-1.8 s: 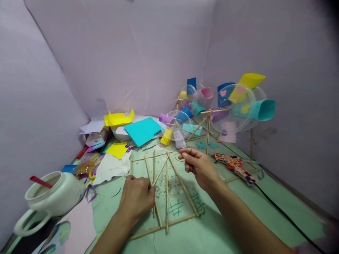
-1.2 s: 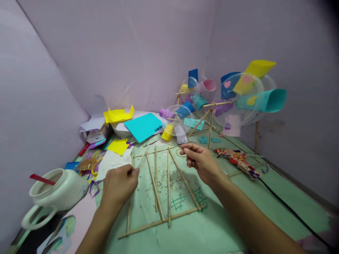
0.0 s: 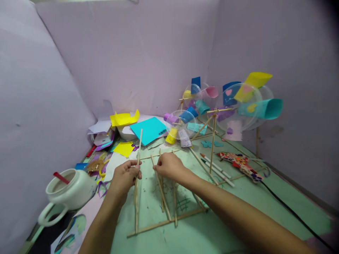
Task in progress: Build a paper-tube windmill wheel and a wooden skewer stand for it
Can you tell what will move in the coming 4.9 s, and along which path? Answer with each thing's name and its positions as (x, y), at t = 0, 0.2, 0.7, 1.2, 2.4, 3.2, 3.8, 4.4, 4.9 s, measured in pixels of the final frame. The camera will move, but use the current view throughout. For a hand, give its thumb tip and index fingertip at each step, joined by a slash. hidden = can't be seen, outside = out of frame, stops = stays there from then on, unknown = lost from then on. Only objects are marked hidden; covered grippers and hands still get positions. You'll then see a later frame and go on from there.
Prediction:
wooden skewer: (139, 161) (134, 161) (137, 158) (153, 161) (154, 163) (155, 164) (156, 162) (156, 162) (155, 166)
wooden skewer: (161, 188) (162, 189) (165, 155) (171, 154) (172, 159) stops
left hand: (143, 166)/(142, 165) (138, 166)/(139, 163) (143, 164)/(142, 168) (151, 171)/(152, 171) (150, 171)/(152, 175) (151, 170)/(153, 170) (154, 175)/(154, 177) (154, 176)/(153, 183) (132, 159)/(133, 165)
right hand: (155, 168)/(159, 169) (152, 169)/(155, 163) (161, 142)/(165, 149) (166, 148)/(167, 153) (162, 149)/(161, 153) (159, 145)/(166, 153) stops

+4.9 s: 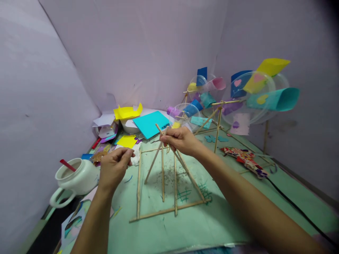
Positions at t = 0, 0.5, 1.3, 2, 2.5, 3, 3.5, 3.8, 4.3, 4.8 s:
thin tan rubber band: (166, 150) (164, 148) (149, 142) (150, 142) (153, 147) hidden hidden hidden (146, 130) (159, 130)
left hand: (134, 151)/(135, 156) (163, 151)/(156, 160) (151, 139)/(146, 147) (150, 139)/(151, 142) (153, 150)/(157, 153) (153, 150)/(155, 156) (154, 150)/(156, 155) (154, 151)/(156, 154) (142, 126)/(146, 124) (154, 131)/(162, 128)
right hand: (161, 138)/(166, 146) (160, 138)/(163, 145) (160, 138)/(161, 145) (158, 137)/(164, 145) (154, 141)/(157, 148) (153, 139)/(157, 147) stops

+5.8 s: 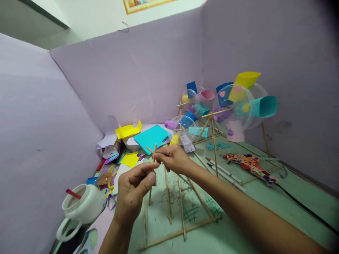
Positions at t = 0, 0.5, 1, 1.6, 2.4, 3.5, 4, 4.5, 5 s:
wooden skewer: (153, 174) (153, 165) (154, 158) (152, 174) (152, 175) (151, 180) (152, 179) (151, 182) (152, 175)
thin tan rubber band: (155, 159) hidden hidden (150, 152) (155, 162) (152, 153) (152, 160) (150, 155) (153, 161)
left hand: (153, 173)/(157, 169) (168, 152)/(165, 139) (168, 159)/(171, 161) (146, 143)/(140, 148) (158, 175)/(160, 176) (148, 145)/(151, 148) (150, 164)/(151, 165) (145, 147)/(138, 152) (149, 170)/(153, 171)

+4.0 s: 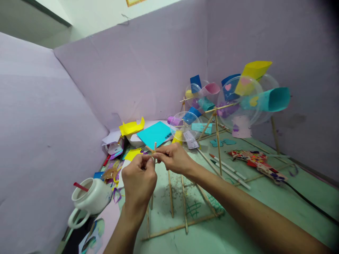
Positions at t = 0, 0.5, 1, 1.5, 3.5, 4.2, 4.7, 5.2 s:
wooden skewer: (154, 175) (152, 177) (154, 170) (155, 162) (155, 177) stops
left hand: (151, 160)/(153, 161) (146, 143)/(140, 149) (150, 166)/(154, 167) (154, 173)/(162, 172) (155, 141)/(156, 143) (148, 160)/(147, 166) (140, 166)/(146, 166) (146, 170)/(147, 172)
right hand: (153, 154)/(155, 163) (153, 156)/(158, 165) (153, 155)/(155, 164) (154, 157)/(155, 165) (155, 157)/(166, 165) (155, 157)/(166, 165) (154, 157)/(163, 166) (155, 158)/(166, 165)

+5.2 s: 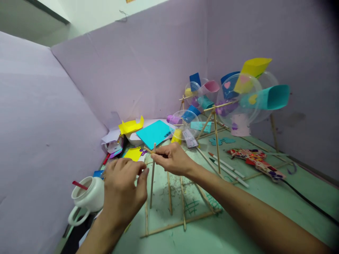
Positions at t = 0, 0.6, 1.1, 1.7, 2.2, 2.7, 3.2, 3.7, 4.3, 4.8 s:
wooden skewer: (153, 176) (153, 174) (153, 174) (154, 173) (154, 176) (154, 176) (154, 176) (155, 166) (155, 177) (154, 177)
thin tan rubber band: (149, 159) (149, 150) (152, 156) (153, 154) (153, 153) (153, 154) (154, 154) (154, 155) (157, 150) (155, 152)
left hand: (145, 168)/(146, 170) (145, 144)/(141, 149) (148, 164)/(151, 159) (146, 165)/(149, 164) (150, 153)/(148, 158) (162, 144)/(166, 144) (151, 164)/(154, 162) (149, 171)/(162, 170) (161, 141)/(155, 132) (159, 143)/(161, 135)
right hand: (153, 156)/(165, 163) (154, 156)/(166, 163) (153, 156)/(160, 165) (152, 156)/(161, 164) (153, 158)/(163, 166) (159, 165)/(167, 166) (153, 158)/(158, 166) (154, 159)/(161, 167) (155, 160)/(164, 169) (157, 159)/(165, 167)

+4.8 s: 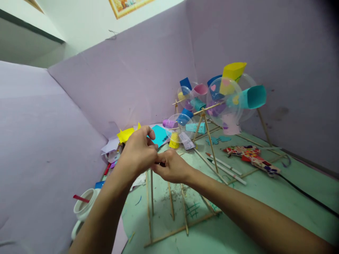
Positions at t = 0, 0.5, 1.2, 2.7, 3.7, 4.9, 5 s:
thin tan rubber band: (150, 160) (149, 161) (148, 161) (151, 168) hidden (151, 161) (151, 160)
left hand: (153, 150)/(154, 143) (147, 166)/(136, 167) (131, 177)/(134, 166) (157, 180)/(155, 186) (153, 147)/(162, 156) (142, 165)/(139, 157) (141, 160)/(140, 155)
right hand: (154, 166)/(161, 173) (150, 166)/(156, 173) (149, 165)/(155, 173) (151, 168)/(162, 175) (152, 169)/(147, 173) (149, 166)/(158, 174) (149, 165)/(156, 174)

